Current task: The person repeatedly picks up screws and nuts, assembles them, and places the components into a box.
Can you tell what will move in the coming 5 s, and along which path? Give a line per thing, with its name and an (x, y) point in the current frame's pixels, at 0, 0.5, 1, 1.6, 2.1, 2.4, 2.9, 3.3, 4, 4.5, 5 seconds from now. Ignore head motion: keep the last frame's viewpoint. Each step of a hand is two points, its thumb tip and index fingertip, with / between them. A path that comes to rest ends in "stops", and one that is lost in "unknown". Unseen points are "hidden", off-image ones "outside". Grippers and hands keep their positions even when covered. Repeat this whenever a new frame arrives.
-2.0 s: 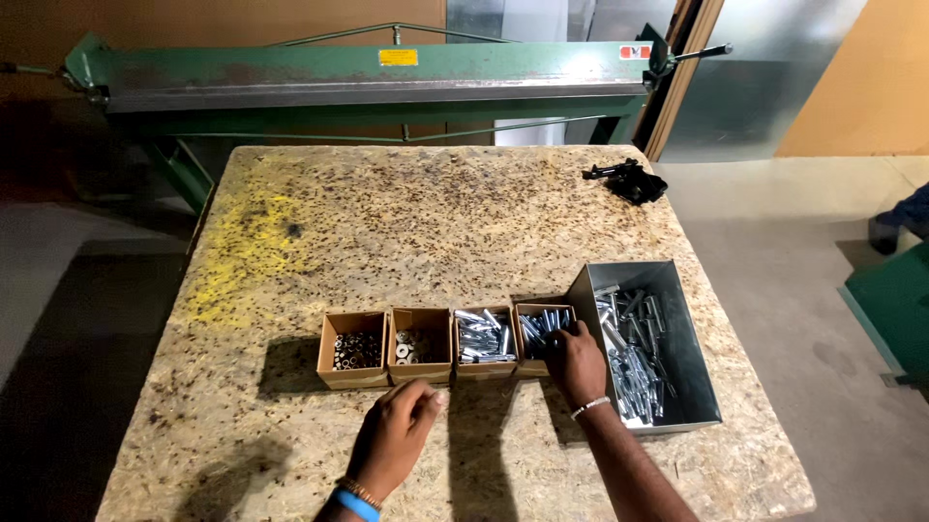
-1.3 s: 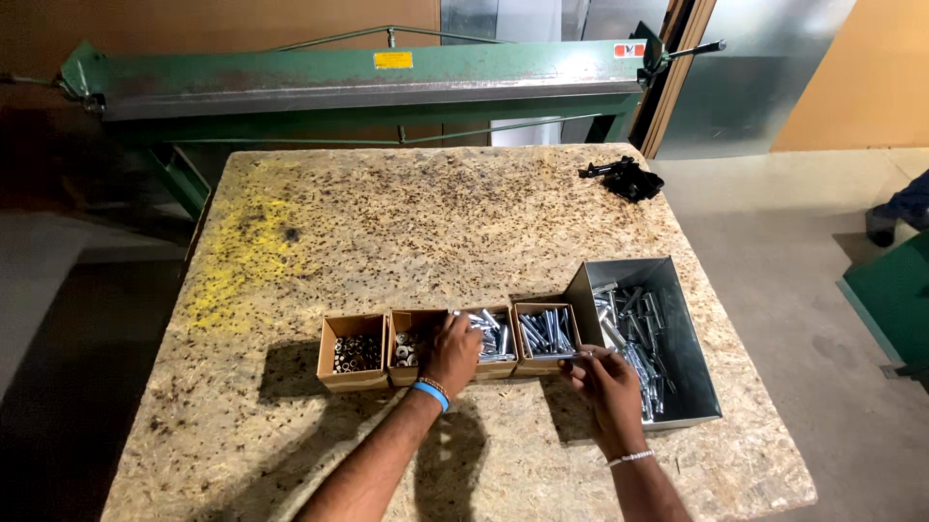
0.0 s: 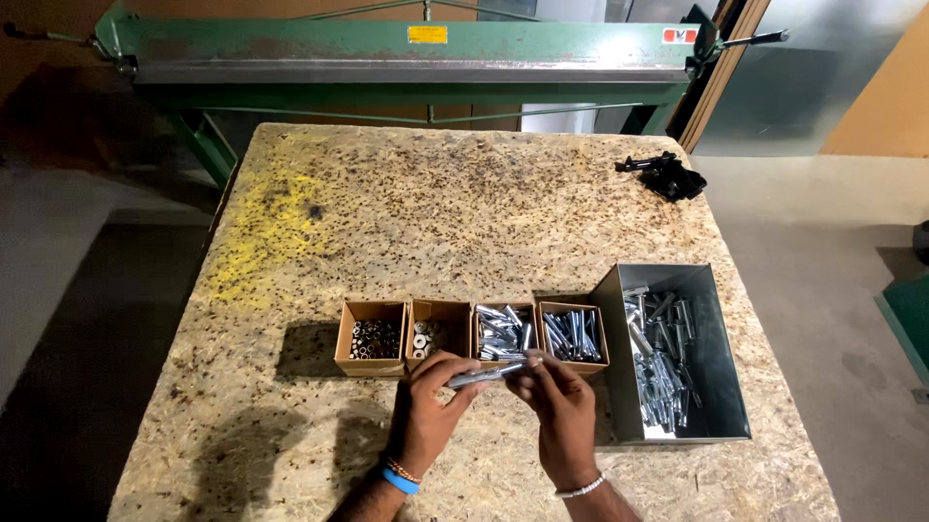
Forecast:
steel bolt: (514, 368) (494, 404) (514, 408) (509, 404) (516, 400) (516, 391) (506, 389) (506, 388) (509, 384) (505, 381) (492, 385)
silver metal sleeve: (472, 378) (487, 402) (508, 406) (503, 401) (510, 397) (508, 386) (496, 384) (503, 383) (506, 379) (501, 377) (481, 380)
flat metal washer: hidden hidden hidden hidden hidden (464, 329) (484, 377) (495, 374) (498, 370) (491, 370) (466, 378)
left hand: (482, 387)/(478, 368) (465, 347)/(466, 338) (428, 335)/(435, 339) (434, 334)/(440, 337) (429, 333)/(442, 337) (467, 335)/(465, 333) (483, 399)/(482, 376) (400, 329)/(402, 322) (367, 337)/(376, 337) (372, 344)/(375, 337) (442, 375)/(446, 360)
right hand: (535, 369)/(529, 354) (503, 397)/(506, 403) (519, 406)/(510, 399) (508, 407)/(512, 410) (520, 403)/(525, 412) (517, 397)/(523, 401) (504, 395)/(509, 403) (512, 390)/(519, 408) (515, 387)/(525, 407) (509, 386)/(524, 407) (491, 388)/(497, 392)

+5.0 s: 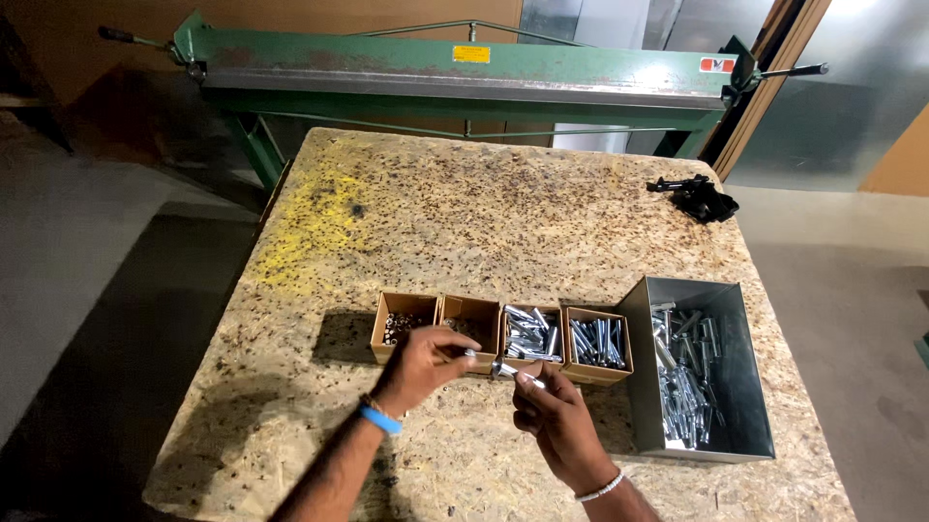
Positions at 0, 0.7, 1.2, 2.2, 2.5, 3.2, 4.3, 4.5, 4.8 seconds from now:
steel bolt: (521, 377) (529, 394) (530, 410) (529, 418) (528, 421) (523, 402) (645, 342) (699, 371) hidden
silver metal sleeve: (511, 371) (511, 390) (516, 406) (515, 414) (513, 419) (506, 399) (640, 336) (696, 364) hidden
flat metal washer: (496, 368) (498, 387) (503, 403) (503, 412) (501, 418) (492, 397) (632, 327) hidden hidden
small hex nut: (470, 352) (492, 387) (497, 402) (497, 412) (497, 417) (487, 397) (630, 324) hidden hidden
left hand: (474, 364)/(479, 350) (496, 389)/(499, 381) (501, 414)/(506, 390) (478, 410)/(488, 403) (486, 422)/(489, 408) (485, 392)/(486, 416) (472, 349)/(471, 334) (437, 321)/(429, 314) (432, 310)/(416, 299)
right hand: (520, 380)/(526, 384) (520, 398)/(525, 394) (526, 412)/(536, 422) (525, 417)/(530, 422) (520, 420)/(525, 426) (511, 403)/(517, 405) (647, 347)/(638, 342) (692, 365)/(697, 358) (690, 384)/(693, 374)

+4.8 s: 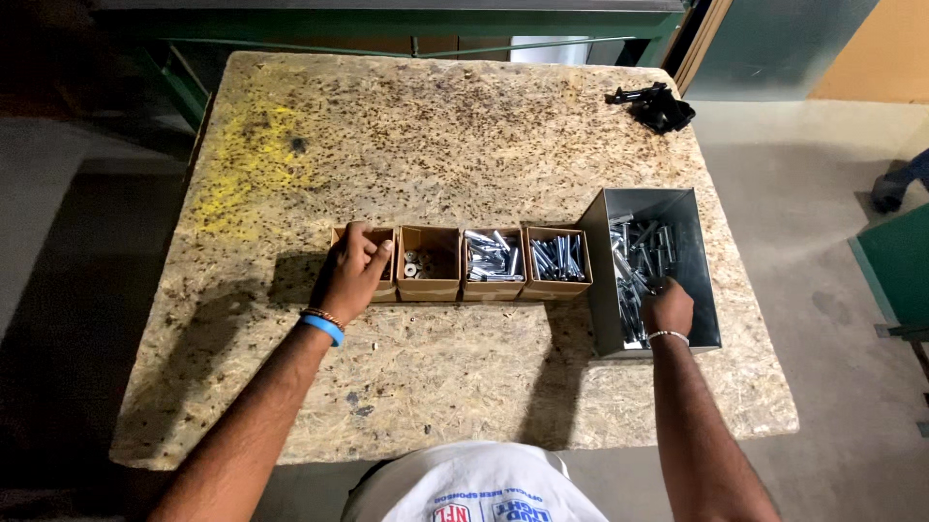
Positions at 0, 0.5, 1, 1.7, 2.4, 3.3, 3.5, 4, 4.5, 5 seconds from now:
steel bolt: hidden hidden hidden (590, 246) (506, 280) (497, 315) (503, 303) (506, 300) (503, 293) (483, 293)
silver metal sleeve: hidden hidden hidden hidden (456, 277) (490, 311) (496, 302) (498, 298) (495, 290) (473, 291)
flat metal washer: hidden hidden hidden hidden hidden hidden hidden hidden (444, 255) (461, 288)
left hand: (388, 243)/(370, 234) (407, 254)/(392, 242) (414, 260)/(405, 259) (471, 246)/(470, 239) (444, 280)/(445, 269) (440, 282)/(452, 269) (427, 263)/(428, 265) (442, 257)/(444, 266) (437, 257)/(432, 262) (454, 293)/(462, 288)
right hand: (648, 294)/(651, 284) (567, 267)/(567, 253) (539, 262)/(539, 249) (588, 244)/(591, 237) (530, 292)/(523, 282) (498, 318)/(496, 317) (502, 307)/(502, 302) (511, 302)/(508, 296) (498, 297)/(499, 296) (477, 295)/(481, 295)

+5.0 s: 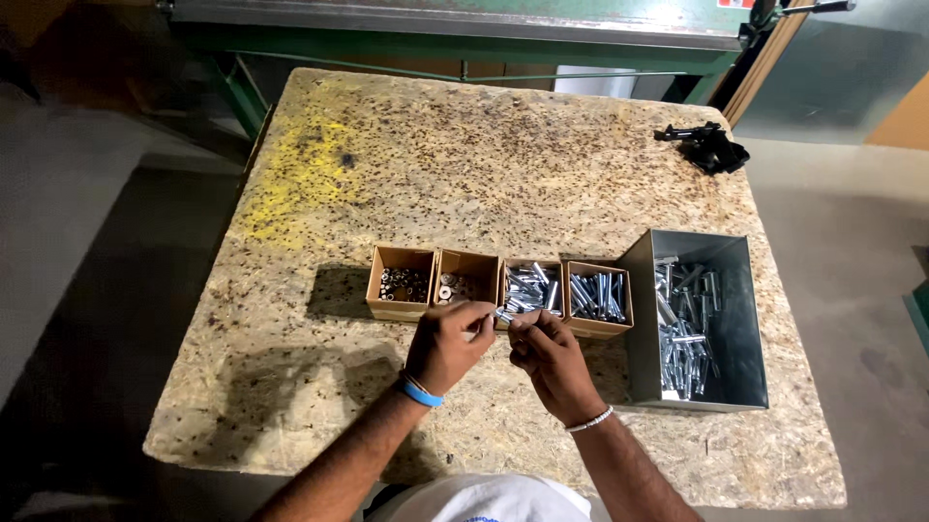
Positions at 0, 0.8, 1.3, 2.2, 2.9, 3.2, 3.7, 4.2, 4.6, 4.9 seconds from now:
steel bolt: (518, 320) (514, 313) (510, 314) (498, 331) (509, 313) (514, 311) (519, 316) (518, 325) (519, 339) (545, 353)
silver metal sleeve: (508, 318) (510, 309) (504, 309) (490, 330) (500, 311) (505, 311) (510, 314) (508, 324) (510, 337) (536, 352)
flat metal washer: (496, 313) (501, 301) (496, 301) (482, 328) (493, 310) (498, 309) (503, 314) (498, 322) (501, 336) (527, 351)
small hex nut: hidden hidden hidden (475, 326) (487, 310) (495, 309) (498, 312) (493, 322) (497, 336) (523, 351)
left hand: (489, 317)/(497, 313) (421, 277)/(421, 274) (406, 280)/(410, 285) (480, 335)/(477, 314) (490, 319)/(488, 302) (497, 313)/(497, 290) (488, 319)/(498, 308) (488, 315)/(489, 329) (493, 331)/(498, 349) (518, 359)/(521, 364)
right hand: (512, 322)/(515, 323) (512, 307)/(514, 308) (508, 310)/(510, 308) (496, 335)/(499, 329) (506, 318)/(508, 313) (515, 317)/(516, 314) (514, 324)/(516, 317) (514, 330)/(516, 323) (521, 340)/(524, 337) (558, 351)/(559, 355)

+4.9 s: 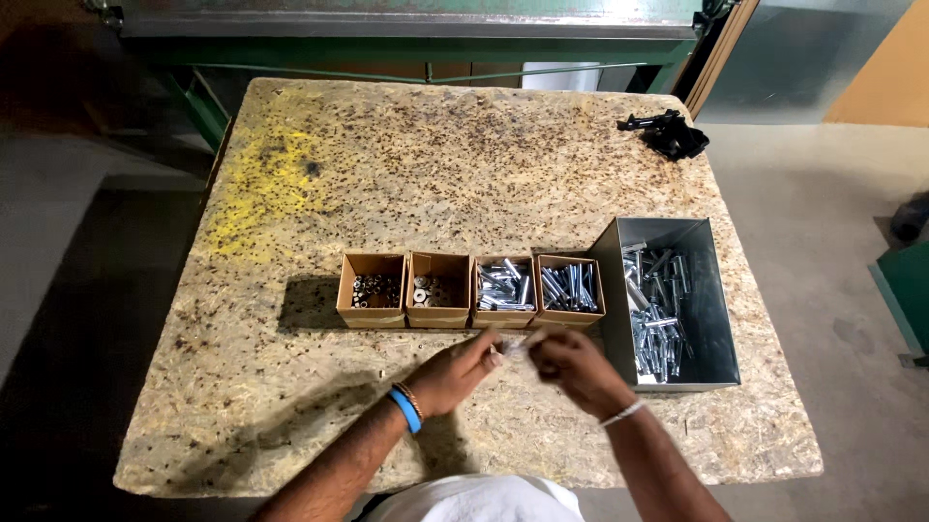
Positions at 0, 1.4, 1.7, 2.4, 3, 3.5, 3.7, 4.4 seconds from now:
steel bolt: hidden (595, 294) (607, 292) (536, 321) (492, 339) (493, 331) (493, 313) (514, 293)
silver metal sleeve: hidden hidden hidden (472, 318) (469, 339) (483, 329) (484, 312) (509, 290)
left hand: (492, 354)/(496, 360) (478, 307)/(475, 301) (490, 284)/(487, 281) (461, 322)/(461, 310) (471, 347)/(464, 332) (453, 296)/(452, 292) (443, 296)/(447, 292) (439, 294)/(444, 298)
right hand: (532, 344)/(533, 347) (584, 304)/(595, 298) (625, 299)/(633, 294) (559, 320)/(550, 320) (512, 328)/(491, 336) (498, 326)/(498, 336) (496, 311)/(499, 318) (504, 290)/(510, 295)

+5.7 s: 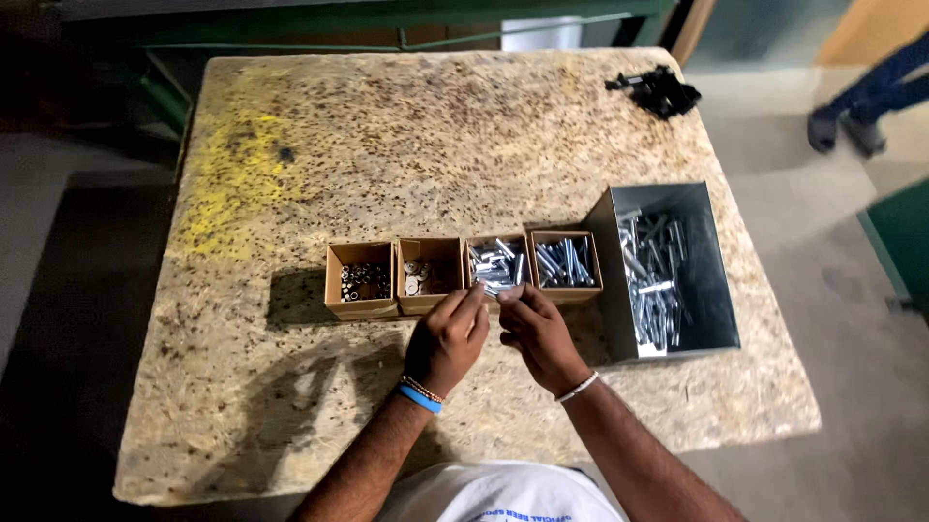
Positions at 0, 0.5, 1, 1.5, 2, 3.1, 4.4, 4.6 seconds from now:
steel bolt: (504, 296) (505, 299) (510, 306) (510, 307) (502, 332) (505, 334) (497, 335) (505, 338)
silver metal sleeve: (495, 293) (498, 296) (504, 304) (502, 303) (488, 333) (492, 334) (488, 336) (496, 337)
flat metal washer: (483, 289) (490, 293) (496, 300) (493, 300) (477, 332) (482, 335) (479, 335) (487, 338)
small hex nut: hidden hidden hidden (410, 284) (472, 334) (475, 334) (473, 336) (481, 339)
left hand: (479, 306)/(486, 284) (374, 275)/(380, 271) (371, 275)/(376, 275) (405, 290)/(407, 283) (484, 343)/(473, 326) (468, 343)/(472, 319) (471, 336)/(472, 340) (480, 340)/(482, 341)
right hand: (499, 299)/(504, 302) (509, 303)/(517, 306) (512, 309)/(516, 310) (513, 308)/(518, 309) (496, 337)/(501, 335) (502, 339)/(508, 340) (499, 333)/(505, 334) (508, 336)/(516, 340)

